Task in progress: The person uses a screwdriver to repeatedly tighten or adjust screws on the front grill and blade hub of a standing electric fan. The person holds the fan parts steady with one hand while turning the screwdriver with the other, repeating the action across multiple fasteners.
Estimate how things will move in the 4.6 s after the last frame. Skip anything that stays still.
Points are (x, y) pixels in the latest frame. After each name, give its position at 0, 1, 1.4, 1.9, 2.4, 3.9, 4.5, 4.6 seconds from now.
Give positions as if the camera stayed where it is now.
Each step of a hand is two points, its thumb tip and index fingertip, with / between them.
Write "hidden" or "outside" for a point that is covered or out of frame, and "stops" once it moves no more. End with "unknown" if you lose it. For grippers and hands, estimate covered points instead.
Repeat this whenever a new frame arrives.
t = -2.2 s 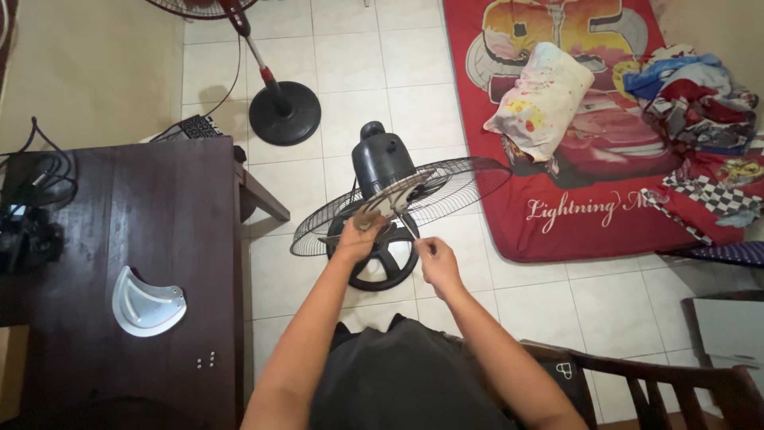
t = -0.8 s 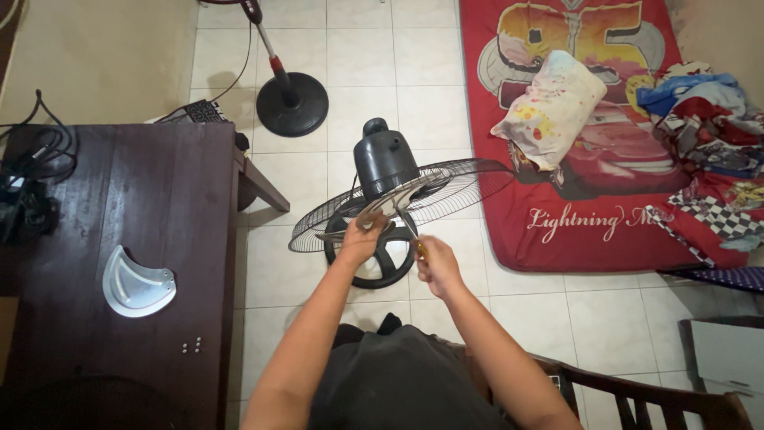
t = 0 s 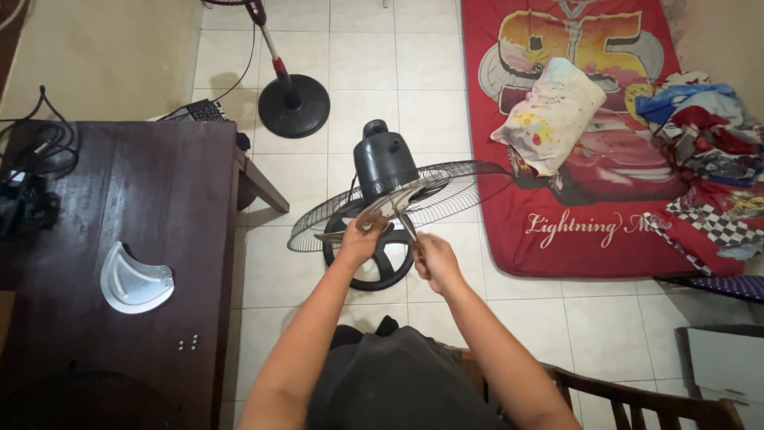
yellow-handled screwdriver: (415, 242) (411, 235) (407, 233) (396, 250) (314, 293) (289, 318) (395, 272) (400, 269)
black standing fan with wire grill: (390, 191) (386, 190) (379, 192) (372, 196) (359, 238) (359, 238) (378, 241) (380, 240)
curved metal fan blade: (389, 202) (388, 204) (383, 204) (334, 243) (342, 272) stops
left hand: (385, 218)/(383, 212) (386, 223)/(387, 222) (382, 221)/(382, 217) (342, 251)/(333, 244) (323, 292)/(321, 289) (270, 355)/(265, 354) (384, 295)/(387, 298) (389, 290)/(392, 291)
right hand: (421, 237)/(414, 245) (411, 239)/(405, 235) (407, 238)/(401, 231) (393, 257)/(395, 251) (323, 300)/(322, 294) (283, 337)/(287, 335) (401, 267)/(393, 252) (406, 263)/(402, 250)

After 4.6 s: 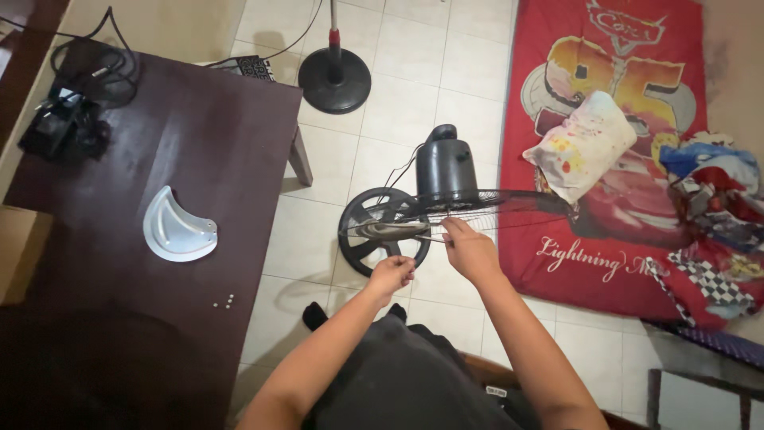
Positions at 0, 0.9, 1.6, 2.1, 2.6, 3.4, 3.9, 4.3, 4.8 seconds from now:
yellow-handled screwdriver: (438, 240) (446, 248) (438, 236) (436, 232) (435, 231) (435, 230) (436, 237) (442, 259) (440, 259)
curved metal fan blade: (394, 229) (434, 215) (435, 219) (425, 216) (423, 216) (423, 215) (419, 213) (428, 214) (427, 213)
left hand: (412, 263)/(414, 264) (412, 231)/(415, 228) (416, 230)/(419, 228) (415, 230)/(417, 224) (414, 230)/(414, 225) stops
right hand: (446, 236)/(444, 223) (444, 257)/(443, 251) (430, 237)/(430, 229) (429, 234)/(430, 223) (428, 232)/(428, 223) (426, 230)/(428, 222) (431, 243)/(434, 231) (438, 268)/(441, 251) (436, 266)/(437, 249)

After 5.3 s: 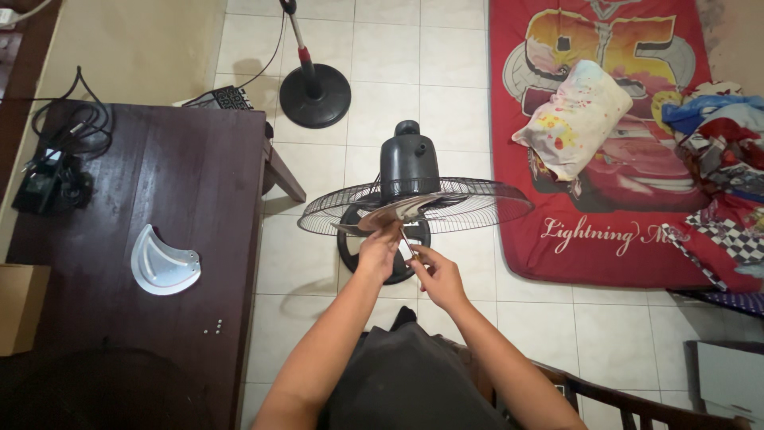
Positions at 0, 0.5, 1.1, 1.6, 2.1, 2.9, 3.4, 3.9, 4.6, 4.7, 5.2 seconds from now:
yellow-handled screwdriver: (413, 252) (413, 255) (413, 256) (416, 254) (425, 253) (428, 252) (427, 250) (428, 249) (429, 252) stops
curved metal fan blade: (394, 211) (394, 212) (400, 210) (400, 210) (419, 207) (424, 205) stops
left hand: (394, 227)/(396, 222) (392, 227)/(394, 223) (389, 226)/(394, 223) (394, 226)/(388, 213) (404, 221)/(406, 212) (408, 222)/(413, 214) (410, 220)/(411, 212) (409, 216)/(408, 218) (412, 218)/(415, 216) stops
right hand: (413, 263)/(411, 248) (415, 261)/(415, 258) (417, 260)/(409, 264) (415, 261)/(418, 262) (421, 263)/(428, 262) (431, 256)/(423, 259) (425, 259)/(433, 259) (427, 256)/(431, 260) (432, 258)/(426, 261) (435, 255)/(420, 264) (439, 254)/(428, 264)

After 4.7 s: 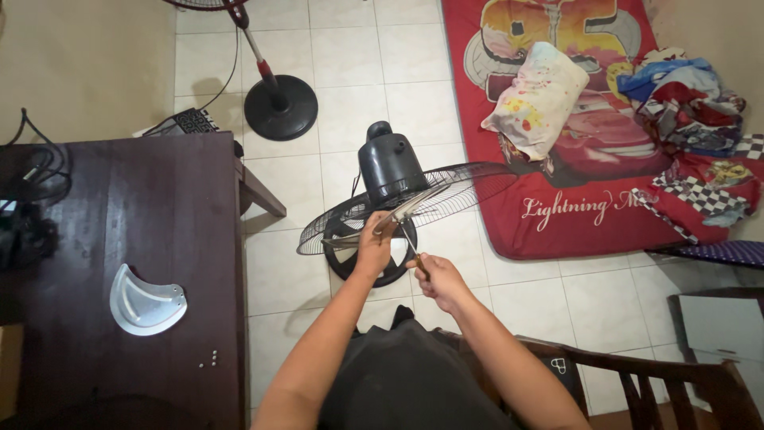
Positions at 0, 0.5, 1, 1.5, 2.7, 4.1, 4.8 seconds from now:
yellow-handled screwdriver: (417, 256) (418, 257) (413, 252) (414, 252) (418, 254) (414, 249) (434, 223)
right hand: (423, 254)/(410, 266) (427, 253)/(417, 264) (413, 257)/(417, 260) (414, 257)/(417, 261) (416, 259)/(427, 256) (413, 250)/(412, 257) (424, 231)/(432, 211)

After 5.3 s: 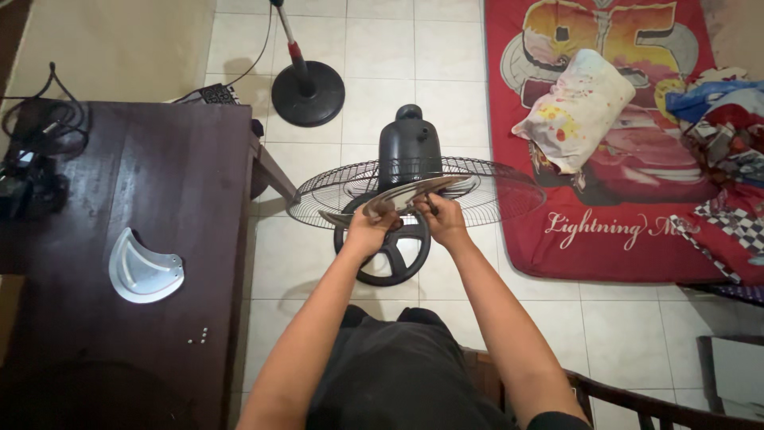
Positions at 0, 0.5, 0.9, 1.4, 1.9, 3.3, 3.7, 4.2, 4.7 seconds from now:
yellow-handled screwdriver: (431, 207) (433, 209) (432, 208) (435, 215) (414, 231) (436, 215) (440, 214) (428, 229) (425, 231)
curved metal fan blade: (406, 193) (409, 195) (409, 194) (415, 198) (408, 205) (401, 194) (403, 194) (400, 203) (399, 212)
right hand: (418, 204)/(416, 201) (419, 205)/(418, 203) (419, 204)/(419, 202) (426, 211)/(433, 208) (402, 232)/(403, 222) (421, 209)/(419, 207) (421, 211)/(421, 206) (406, 226)/(409, 222) (408, 227)/(410, 220)

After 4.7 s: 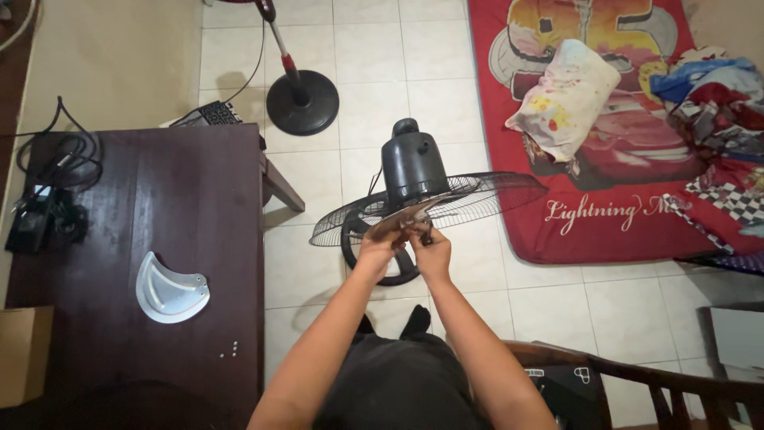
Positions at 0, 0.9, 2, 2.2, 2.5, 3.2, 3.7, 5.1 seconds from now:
yellow-handled screwdriver: (426, 235) (420, 233) (418, 229) (420, 231) (422, 251) (411, 258) (415, 253) (430, 247)
curved metal fan blade: (399, 219) (395, 217) (386, 221) (386, 216) (383, 217) (386, 217) (398, 211) (420, 205)
left hand: (401, 230)/(401, 224) (396, 232)/(394, 224) (394, 233)/(390, 224) (387, 243)/(384, 220) (392, 229)/(386, 218) (393, 230)/(388, 219) (398, 227)/(394, 220) (407, 223)/(406, 214)
right hand: (409, 233)/(410, 226) (405, 230)/(411, 224) (398, 231)/(404, 216) (411, 238)/(422, 217) (418, 266)/(417, 246) (407, 269)/(407, 250) (415, 258)/(416, 254) (432, 255)/(431, 259)

